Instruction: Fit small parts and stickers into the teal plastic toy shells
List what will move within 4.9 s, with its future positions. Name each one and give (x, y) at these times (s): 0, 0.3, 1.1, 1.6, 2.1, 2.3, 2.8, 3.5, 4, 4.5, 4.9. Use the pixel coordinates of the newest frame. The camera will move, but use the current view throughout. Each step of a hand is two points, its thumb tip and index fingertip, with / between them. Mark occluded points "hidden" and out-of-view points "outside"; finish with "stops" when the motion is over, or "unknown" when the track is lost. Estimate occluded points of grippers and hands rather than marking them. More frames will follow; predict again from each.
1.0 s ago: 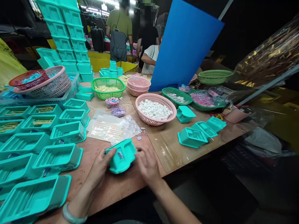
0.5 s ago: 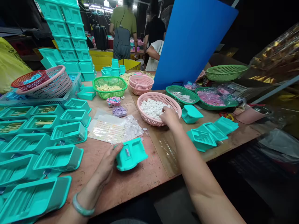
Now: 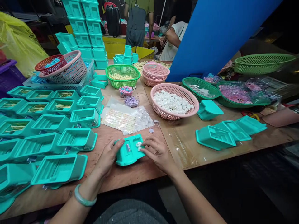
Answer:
teal plastic toy shell: (129, 150) (122, 149) (114, 151) (116, 152) (115, 157) (114, 157) (113, 154) (110, 172) (88, 171) (88, 158) (88, 158)
teal plastic toy shell: (215, 138) (215, 138) (215, 138) (215, 138) (215, 138) (215, 138) (215, 138) (215, 138) (215, 138) (215, 138) (194, 136)
teal plastic toy shell: (59, 170) (59, 170) (59, 170) (59, 170) (59, 170) (59, 170) (59, 170) (59, 170) (51, 177) (51, 169) (51, 169)
small white figure: (139, 146) (131, 145) (125, 147) (127, 148) (126, 151) (124, 152) (121, 150) hidden hidden hidden hidden
clear plastic window cover: hidden (145, 132) (135, 145) (135, 143) (126, 151) (125, 152) (121, 149) hidden hidden hidden hidden
left hand: (125, 139)/(125, 143) (115, 139)/(119, 140) (111, 143)/(111, 142) (114, 146)/(111, 143) unknown
right hand: (140, 149)/(140, 148) (144, 134)/(141, 135) (134, 138)/(135, 140) (136, 139)/(133, 143) (127, 153)/(129, 141) (126, 150)/(124, 138) (121, 152)/(118, 140) (117, 163)/(118, 147) (100, 177)/(104, 145) (179, 136)/(184, 121) (192, 144)/(188, 142)

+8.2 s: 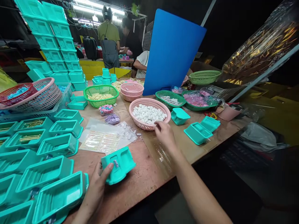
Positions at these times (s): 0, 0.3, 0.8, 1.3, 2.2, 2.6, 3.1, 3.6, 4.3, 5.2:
teal plastic toy shell: (118, 165) (121, 164) (117, 171) (115, 177) (115, 177) (115, 174) (115, 176) (115, 174) stops
small purple plastic piece: (116, 164) (118, 162) (116, 170) (117, 174) (118, 175) (113, 172) (115, 173) (113, 172) (116, 173) (118, 173)
clear plastic window cover: hidden hidden hidden hidden hidden hidden hidden (139, 137) (143, 167) (137, 165)
left hand: (112, 161)/(112, 157) (115, 159)/(116, 156) (113, 167)/(113, 163) (113, 172)/(112, 167) (115, 173)/(110, 168) (110, 170)/(110, 166) (112, 171)/(111, 166) (109, 169)/(109, 167) (112, 170)/(109, 166) (116, 170)/(109, 168)
right hand: (153, 128)/(151, 126) (153, 118)/(154, 118) (127, 169)/(133, 169) (128, 167)/(129, 170) (128, 170)/(128, 170) (132, 163)/(128, 163) (125, 173)/(123, 168) (140, 138)/(140, 134) (142, 164)/(147, 163) (136, 165)/(143, 174)

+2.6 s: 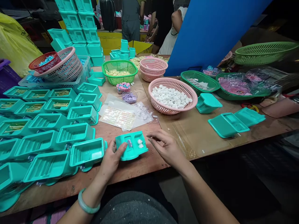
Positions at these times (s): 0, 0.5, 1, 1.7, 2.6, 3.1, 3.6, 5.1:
teal plastic toy shell: (131, 145) (131, 147) (131, 146) (132, 146) (133, 146) (132, 145) (135, 149) (107, 131)
teal plastic toy shell: (228, 124) (228, 124) (228, 124) (228, 124) (228, 124) (228, 124) (228, 124) (227, 117)
clear plastic window cover: hidden hidden (154, 118) (157, 145) (152, 142) (150, 142) (143, 148) hidden
left hand: (128, 141)/(126, 138) (128, 142)/(126, 139) (126, 140)/(125, 139) (129, 141)/(124, 138) (132, 142)/(125, 140) (132, 141)/(125, 140) (132, 145)/(126, 135) (131, 158)/(137, 147)
right hand: (148, 139)/(144, 138) (140, 146)/(138, 142) (155, 119)/(156, 115) (157, 142)/(161, 143) (152, 142)/(157, 151) (150, 140)/(154, 148) (144, 142)/(140, 134) (213, 118)/(222, 111)

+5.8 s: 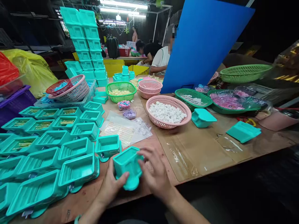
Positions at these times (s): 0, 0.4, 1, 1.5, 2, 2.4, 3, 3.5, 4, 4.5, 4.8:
teal plastic toy shell: (128, 166) (124, 164) (122, 161) (120, 164) (123, 168) (125, 167) (127, 166) (129, 166) (131, 168) (127, 164) (124, 165)
small purple plastic piece: hidden hidden hidden (131, 119) (132, 164) (133, 164) (134, 165) (136, 165) (138, 169) (127, 163) (123, 164)
left hand: (127, 169)/(120, 154) (116, 160)/(119, 154) (116, 159)/(120, 155) (115, 160)/(119, 153) (125, 166)/(124, 158) (127, 167)/(125, 159) (131, 169)/(125, 159) (133, 171)/(126, 161) (135, 173)/(128, 161) (123, 162)/(123, 155) (119, 162)/(121, 156)
right hand: (142, 158)/(137, 152) (133, 121)/(128, 120) (128, 117)/(128, 115) (128, 120)/(130, 123) (133, 165)/(132, 170) (132, 165)/(133, 172) (135, 165)/(133, 171) (136, 166)/(135, 173) (138, 169)/(135, 176) (143, 138)/(145, 137) (148, 135)/(149, 137)

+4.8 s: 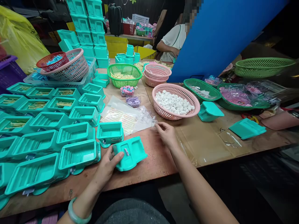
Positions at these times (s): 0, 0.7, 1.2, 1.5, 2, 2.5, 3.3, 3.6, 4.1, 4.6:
teal plastic toy shell: (130, 153) (130, 157) (130, 157) (131, 157) (128, 152) (136, 147) (136, 150) (134, 151) (135, 149) (136, 162)
small white figure: hidden hidden hidden hidden hidden hidden (144, 146) (143, 146) (142, 148) (143, 162)
small purple plastic piece: (127, 152) (128, 154) (131, 155) (131, 154) (126, 151) (135, 147) (133, 148) (132, 149) (130, 148) (132, 164)
clear plastic window cover: (155, 126) (152, 158) (150, 156) (150, 154) (152, 139) (152, 139) (156, 145) (146, 145) (143, 145) (137, 167)
left hand: (124, 150)/(124, 143) (126, 154)/(123, 145) (129, 154)/(124, 146) (128, 154)/(124, 146) (122, 146)/(121, 142) (132, 145)/(129, 140) (131, 145)/(129, 141) (130, 146)/(129, 141) (128, 146)/(129, 137) (143, 169)/(126, 140)
right hand: (152, 125)/(153, 126) (153, 142)/(153, 147) (150, 143)/(153, 149) (151, 143)/(150, 149) (159, 122)/(156, 122) (169, 104)/(167, 102) (158, 142)/(155, 139) (147, 150)/(146, 148) (142, 145)/(141, 139) (144, 160)/(143, 149)

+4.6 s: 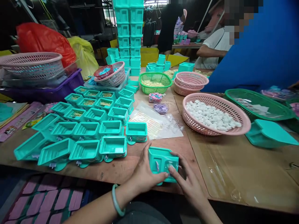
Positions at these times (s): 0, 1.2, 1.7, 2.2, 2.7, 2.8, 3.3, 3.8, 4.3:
teal plastic toy shell: (163, 164) (83, 125) (105, 116) stops
teal plastic toy shell: (270, 134) (270, 134) (270, 134) (273, 130) (171, 155) (158, 150) (153, 150) (153, 163) (156, 162)
small purple plastic piece: (157, 166) (82, 134) (85, 132) (87, 130) (89, 128) stops
left hand: (170, 174)/(153, 141) (95, 131)/(85, 111) unknown
right hand: (171, 166)/(171, 155) (95, 136)/(104, 109) (155, 124)/(159, 112) (284, 128)/outside (185, 149)/(176, 137) (177, 123)/(173, 120) (171, 116)/(166, 115) (161, 104)/(158, 103) (173, 105)/(172, 103)

